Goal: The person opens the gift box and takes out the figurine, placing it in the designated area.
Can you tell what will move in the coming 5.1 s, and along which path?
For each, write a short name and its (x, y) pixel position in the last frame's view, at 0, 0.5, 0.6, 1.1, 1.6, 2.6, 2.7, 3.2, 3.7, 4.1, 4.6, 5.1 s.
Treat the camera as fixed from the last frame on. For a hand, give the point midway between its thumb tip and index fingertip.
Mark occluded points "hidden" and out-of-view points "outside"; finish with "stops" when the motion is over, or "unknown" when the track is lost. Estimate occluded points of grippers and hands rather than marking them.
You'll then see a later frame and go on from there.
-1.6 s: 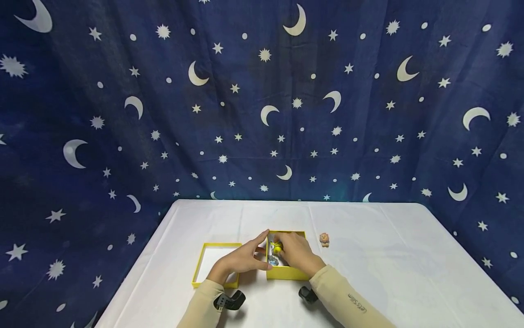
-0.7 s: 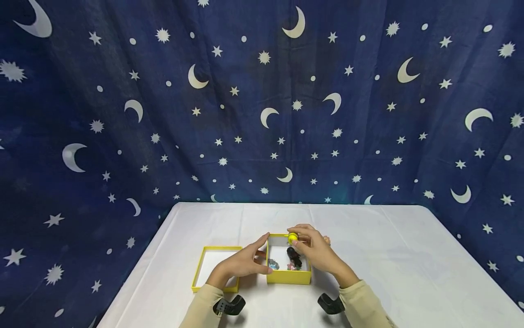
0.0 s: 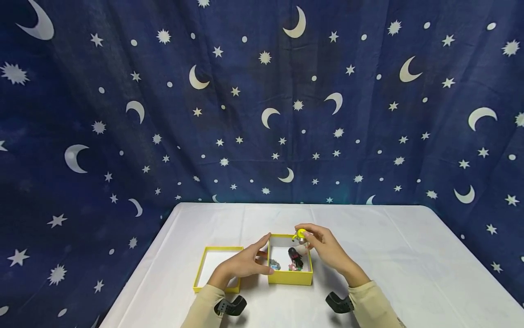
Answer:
yellow and blue minion figurine: (300, 236) (303, 235) (303, 235) (304, 234) (311, 232) (333, 224) (334, 224) (336, 226) (338, 230) (338, 233) (340, 238) (339, 241)
right hand: (300, 232) (301, 233) (304, 233) (306, 234) (312, 230) (336, 221) (337, 220) (339, 221) (341, 224) (341, 228) (343, 232) (342, 237)

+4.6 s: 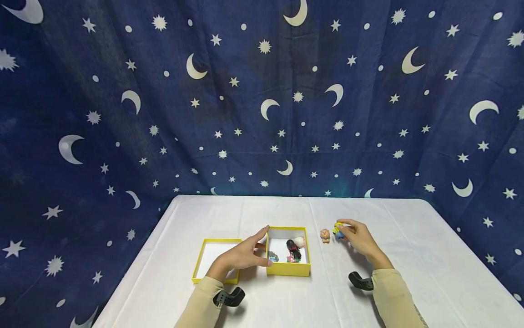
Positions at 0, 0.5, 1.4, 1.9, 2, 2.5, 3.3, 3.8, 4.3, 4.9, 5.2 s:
right hand: (341, 225) (340, 230) (342, 231) (342, 232) (343, 231) (344, 233) (341, 231) (343, 224) (334, 220) (321, 222) (314, 225)

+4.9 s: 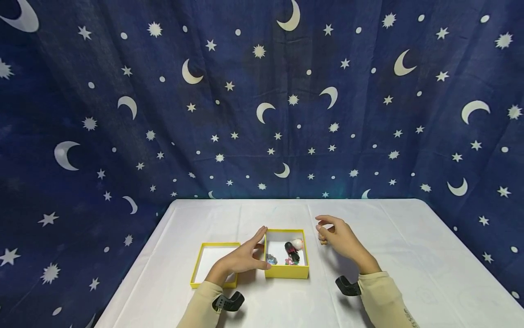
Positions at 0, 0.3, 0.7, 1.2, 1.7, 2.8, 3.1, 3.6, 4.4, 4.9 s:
black-haired girl figurine: (292, 251) (292, 251) (292, 251) (292, 251) (292, 251) (290, 252) (290, 251) (292, 250) (289, 236) (285, 235)
right hand: (318, 223) (312, 227) (301, 231) (292, 237) (291, 248) (293, 249) (293, 246) (294, 247) (294, 233) (290, 233)

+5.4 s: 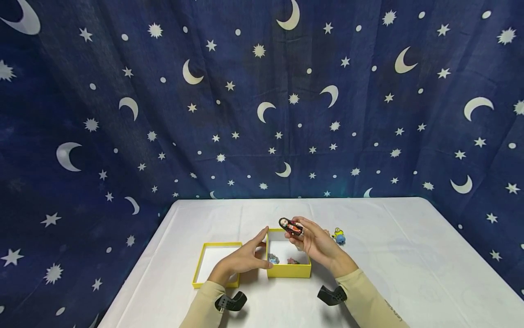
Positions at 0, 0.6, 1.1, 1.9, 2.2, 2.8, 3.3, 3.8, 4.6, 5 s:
black-haired girl figurine: (291, 227) (293, 224) (292, 224) (310, 222) (319, 221) (331, 220) (337, 221) (343, 222) (352, 234) (352, 235)
right hand: (297, 222) (296, 217) (293, 219) (310, 218) (318, 218) (332, 216) (339, 216) (345, 217) (352, 231) (353, 232)

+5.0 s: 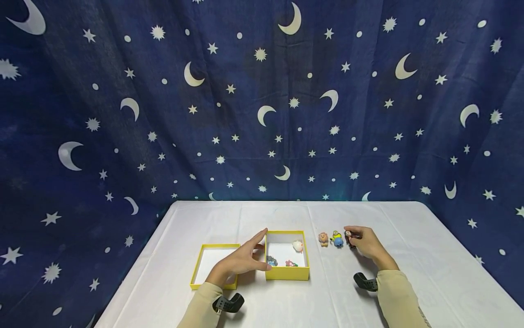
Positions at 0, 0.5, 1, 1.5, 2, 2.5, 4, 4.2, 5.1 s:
right hand: (351, 236) (352, 235) (352, 232) (351, 225) (330, 224) (318, 223) (287, 253) (289, 256) (291, 264)

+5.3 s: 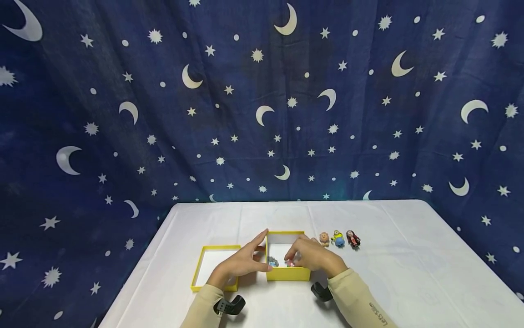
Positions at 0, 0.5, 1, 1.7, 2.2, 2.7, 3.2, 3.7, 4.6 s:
pink and green figurine: (291, 263) (292, 263) (291, 257) (303, 233) (315, 220) (327, 209) (329, 205) (335, 202) (345, 204)
right hand: (292, 266) (293, 268) (293, 257) (301, 228) (317, 215) (327, 211) (333, 207) (336, 204) (348, 205)

